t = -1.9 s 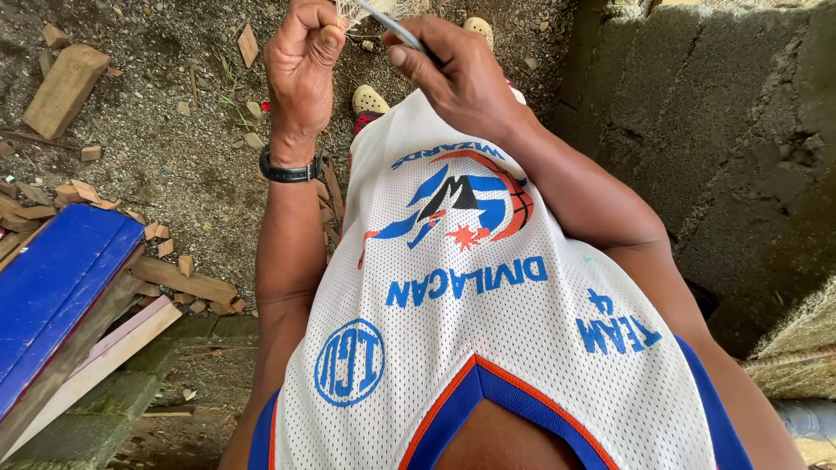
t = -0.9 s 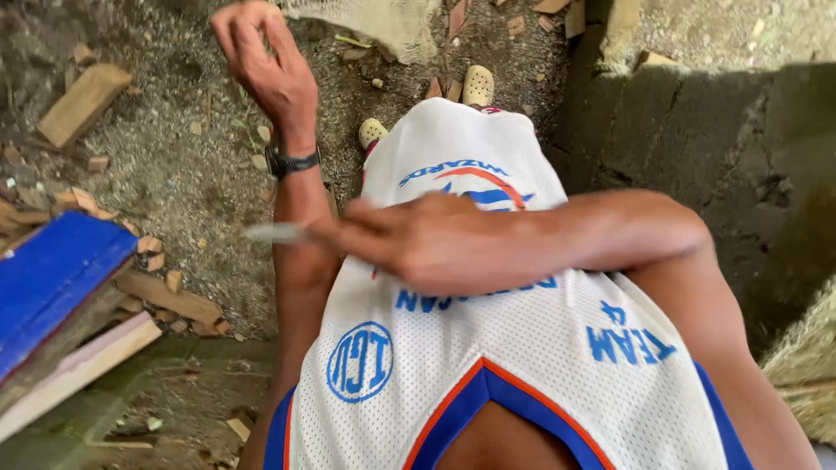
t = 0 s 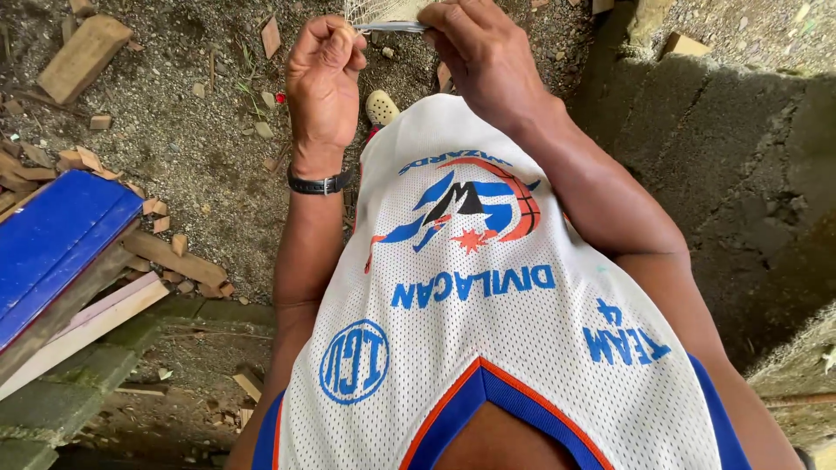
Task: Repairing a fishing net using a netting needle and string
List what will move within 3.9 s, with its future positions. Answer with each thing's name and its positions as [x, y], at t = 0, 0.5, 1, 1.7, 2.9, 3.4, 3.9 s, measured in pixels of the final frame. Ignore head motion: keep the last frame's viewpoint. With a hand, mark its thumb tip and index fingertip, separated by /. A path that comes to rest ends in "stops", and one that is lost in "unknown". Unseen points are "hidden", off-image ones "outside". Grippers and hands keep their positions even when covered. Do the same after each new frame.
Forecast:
grey netting needle: [411, 26] [401, 14] outside [494, 105] hidden hidden hidden
white fishing net: [385, 10] outside outside outside hidden hidden hidden
left hand: [344, 38]/[347, 34] [373, 31]/[376, 30] outside outside outside unknown
right hand: [429, 29]/[423, 24] [417, 23]/[411, 14] outside [492, 132]/[482, 121] [454, 89]/[447, 77] [437, 125]/[439, 116] [415, 123]/[414, 116]

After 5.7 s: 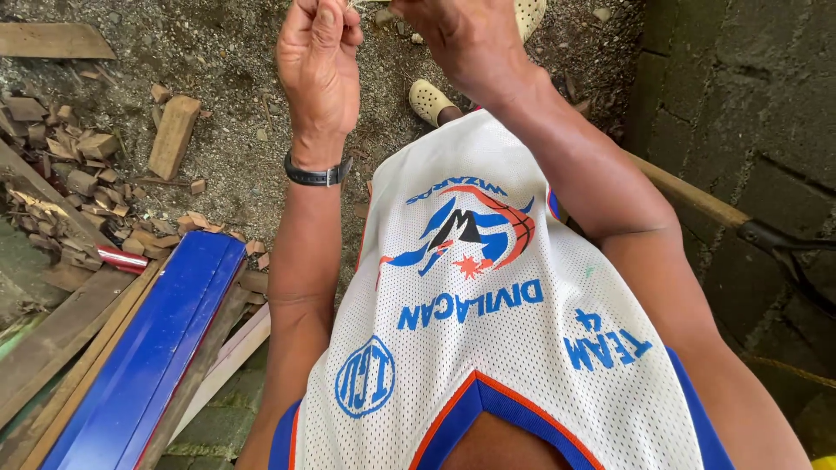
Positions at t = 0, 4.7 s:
left hand: [329, 12]/[339, 12] outside
right hand: [410, 2]/[401, 8] [475, 137]/[462, 118]

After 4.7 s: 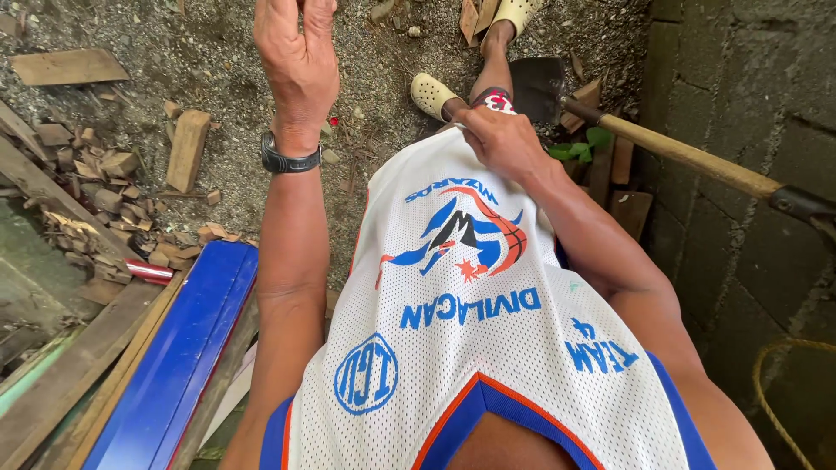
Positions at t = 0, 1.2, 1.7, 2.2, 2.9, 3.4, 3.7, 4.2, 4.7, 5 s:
grey netting needle: hidden hidden [286, 264] [288, 303] outside [365, 49] [373, 44] [425, 28] [413, 22] [402, 38]
white fishing net: hidden hidden hidden hidden [354, 9] [357, 7] outside outside [366, 6] [379, 0]
left hand: outside outside/[290, 10] unknown
right hand: [470, 129]/[455, 111] [424, 158]/[426, 157] [305, 243]/[302, 246] [325, 295]/[280, 280] outside/[410, 6] [383, 54]/[349, 35] [361, 68]/[352, 61] [426, 34]/[407, 23] [383, 28]/[378, 20] [366, 60]/[347, 38]

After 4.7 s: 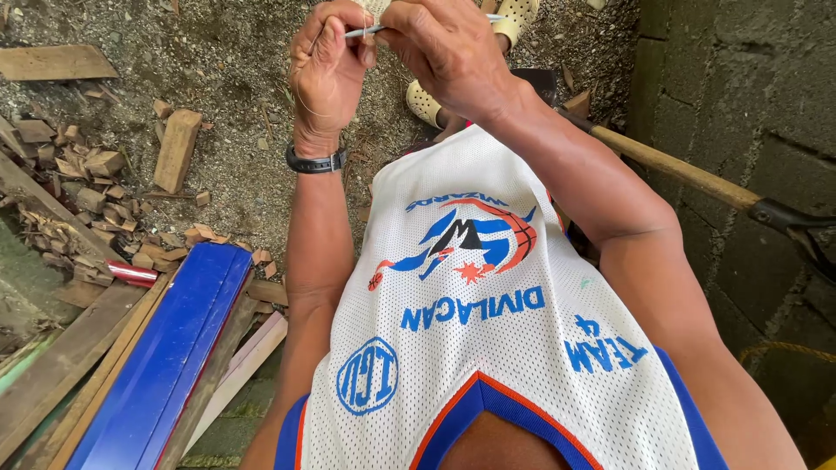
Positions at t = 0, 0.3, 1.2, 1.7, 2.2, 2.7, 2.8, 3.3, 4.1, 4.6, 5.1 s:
grey netting needle: [421, 26] [409, 42] [675, 178] [766, 171] [698, 161] [383, 272] [340, 287] hidden hidden hidden hidden
white fishing net: [374, 9] [388, 4] outside outside outside outside outside outside outside outside outside
left hand: [336, 25]/[364, 27] [356, 42]/[385, 44] [382, 26]/[411, 21] [397, 37]/[397, 18] [378, 39]/[377, 40] [367, 5]/[370, 3] [369, 0]/outside outside outside [299, 15]/outside [346, 7]/outside
right hand: [390, 32]/[386, 23] [373, 63]/[356, 40] [650, 189]/[617, 179] [818, 165]/[773, 144] outside [487, 267]/[465, 259] [351, 298]/[332, 285] [372, 176]/[350, 172] [403, 159]/[383, 147] [368, 96]/[365, 86] outside

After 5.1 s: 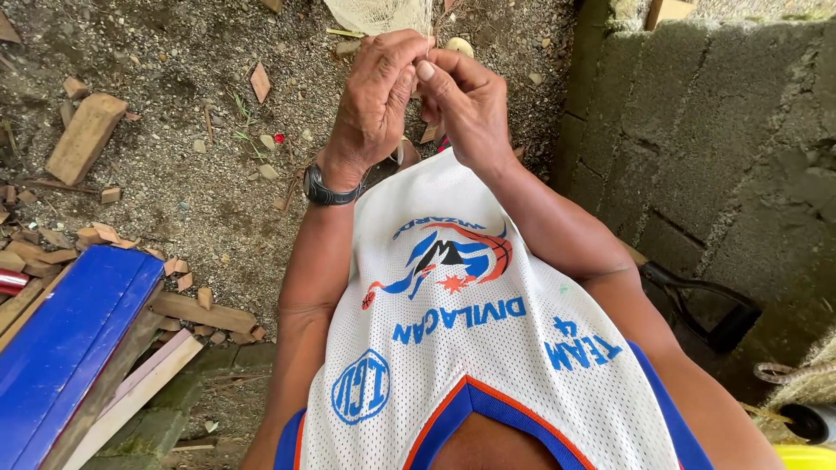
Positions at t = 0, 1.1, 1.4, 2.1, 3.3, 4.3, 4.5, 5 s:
white fishing net: [385, 16] outside outside outside outside [550, 32] stops
dark metal knife: hidden hidden hidden hidden [80, 63] [567, 123] [568, 112] [566, 82]
left hand: [409, 72]/[426, 42] [389, 39]/[418, 4] [429, 30]/[423, 23] [391, 111]/[415, 59] [395, 24]/[406, 10] [545, 106]/[557, 97] [544, 99]/[563, 86] [557, 93]/[570, 61]
right hand: [422, 67]/[413, 60] [281, 92]/[298, 109] [178, 3]/outside outside [88, 81]/[11, 14] [536, 124]/[544, 119] [545, 125]/[543, 114] [543, 92]/[546, 100]

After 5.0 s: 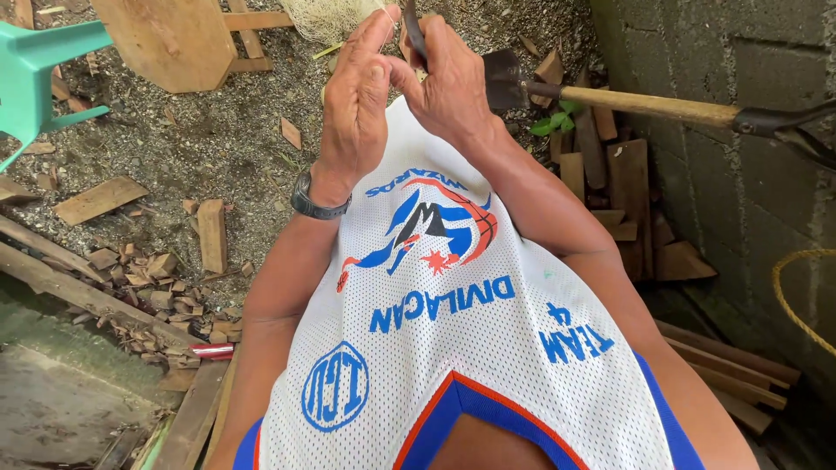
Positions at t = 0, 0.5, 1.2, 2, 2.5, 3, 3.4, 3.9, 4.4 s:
white fishing net: [333, 17] [327, 26] [316, 43] [322, 48] [301, 51] [302, 41] outside outside [342, 24]
dark metal knife: [414, 31] [406, 25] [406, 36] [417, 89] [412, 146] [434, 103] outside hidden hidden
left hand: [378, 67]/[389, 16] [379, 68]/[392, 22] [376, 81]/[391, 38] [382, 81]/[394, 53] [374, 51]/[382, 16] [361, 45]/[373, 12] [341, 45]/[356, 18] [322, 40]/[339, 12] [279, 41]/[295, 27]
right hand: [386, 62]/[414, 57] [406, 41]/[420, 61] [408, 48]/[405, 73] [409, 55]/[406, 95] [402, 100]/[401, 148] [419, 67]/[413, 86] [486, 59]/[491, 10] unknown

